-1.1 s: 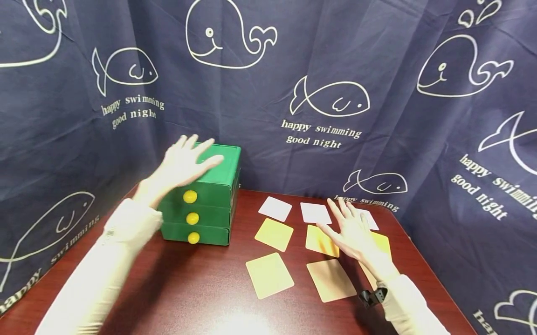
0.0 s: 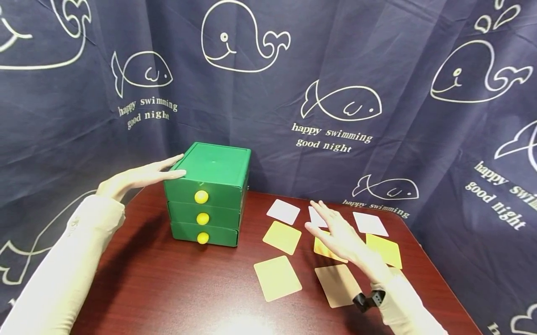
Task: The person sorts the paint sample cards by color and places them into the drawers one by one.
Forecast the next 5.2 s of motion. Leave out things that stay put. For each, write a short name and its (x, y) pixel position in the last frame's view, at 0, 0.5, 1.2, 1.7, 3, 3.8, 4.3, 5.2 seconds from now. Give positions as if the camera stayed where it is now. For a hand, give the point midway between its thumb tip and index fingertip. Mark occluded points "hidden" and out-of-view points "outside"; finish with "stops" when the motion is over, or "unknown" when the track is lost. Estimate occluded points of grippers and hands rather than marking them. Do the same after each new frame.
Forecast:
green top drawer with yellow knob: (202, 194) (202, 194) (202, 194) (202, 194) (200, 198) (195, 206) (190, 212) (190, 217)
right hand: (313, 214) (274, 213) (215, 215) (199, 208) (193, 210) (183, 230) (176, 244) (174, 258)

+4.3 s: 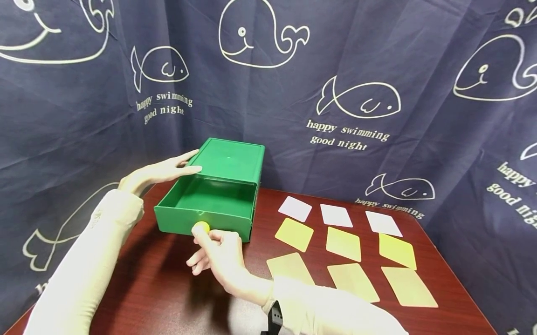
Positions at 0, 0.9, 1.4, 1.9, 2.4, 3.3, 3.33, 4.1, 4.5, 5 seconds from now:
tan paint sample card: (290, 273) (290, 273) (290, 273) (290, 273) (292, 271) (288, 268) (288, 267) (285, 222) (274, 200) (236, 192)
right hand: (195, 239) (194, 252) (255, 264) (288, 273) (291, 274) (290, 273) (290, 272) (291, 224) (282, 202) (248, 192)

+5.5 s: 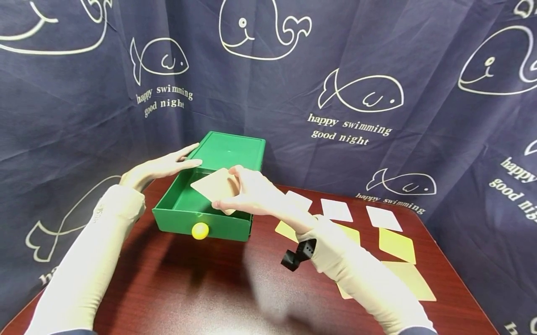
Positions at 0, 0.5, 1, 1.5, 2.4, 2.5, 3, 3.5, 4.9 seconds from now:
tan paint sample card: (216, 190) (213, 194) (222, 207) stops
tan paint sample card: (346, 289) (346, 289) (346, 289) (346, 289) (346, 289) (346, 289) (364, 283) (357, 274) (306, 207)
right hand: (227, 189) (223, 193) (234, 192) (315, 220) (352, 275) (352, 275) (354, 276) (348, 266) (308, 202)

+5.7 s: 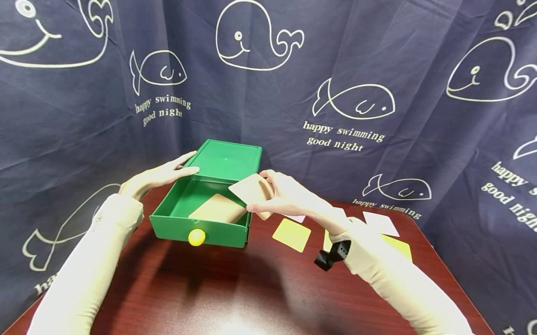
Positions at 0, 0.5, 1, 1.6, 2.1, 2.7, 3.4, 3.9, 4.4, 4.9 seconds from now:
tan paint sample card: (253, 194) (221, 193) (212, 196) (212, 197) (212, 200) (218, 210) stops
tan paint sample card: (408, 282) (408, 282) (408, 282) (408, 282) (408, 282) (408, 282) (408, 282) (401, 282) (395, 280) (374, 254)
right hand: (260, 190) (230, 189) (218, 192) (217, 195) (218, 198) (261, 200) (376, 239) (403, 273) (398, 274) (375, 248)

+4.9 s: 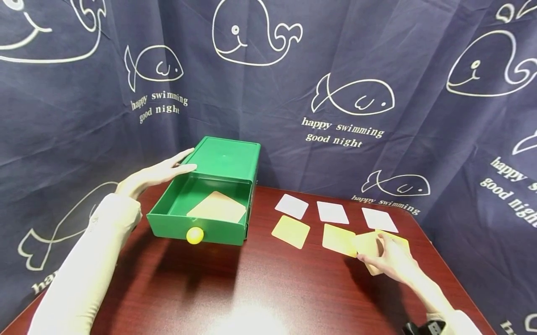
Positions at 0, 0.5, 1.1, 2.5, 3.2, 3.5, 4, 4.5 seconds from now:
tan paint sample card: (373, 251) (341, 225) (300, 207) (220, 189) (215, 204) stops
right hand: (375, 245) (345, 221) (307, 204) (226, 184) (221, 189) (220, 209) (189, 275) (183, 249)

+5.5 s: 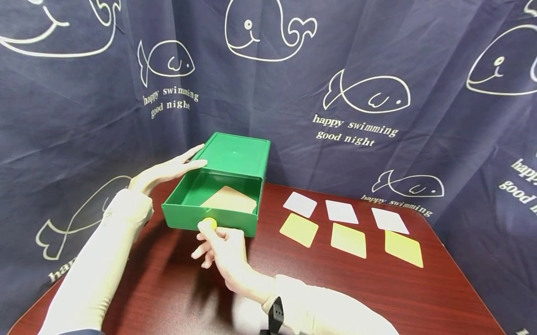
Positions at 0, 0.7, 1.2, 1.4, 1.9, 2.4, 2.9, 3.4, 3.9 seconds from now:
green top drawer with yellow knob: (213, 204) (217, 198) (220, 192) (221, 188) (224, 184) stops
right hand: (199, 234) (205, 221) (211, 207) (213, 201) (218, 191) (209, 214) (218, 210) (219, 212) (213, 225)

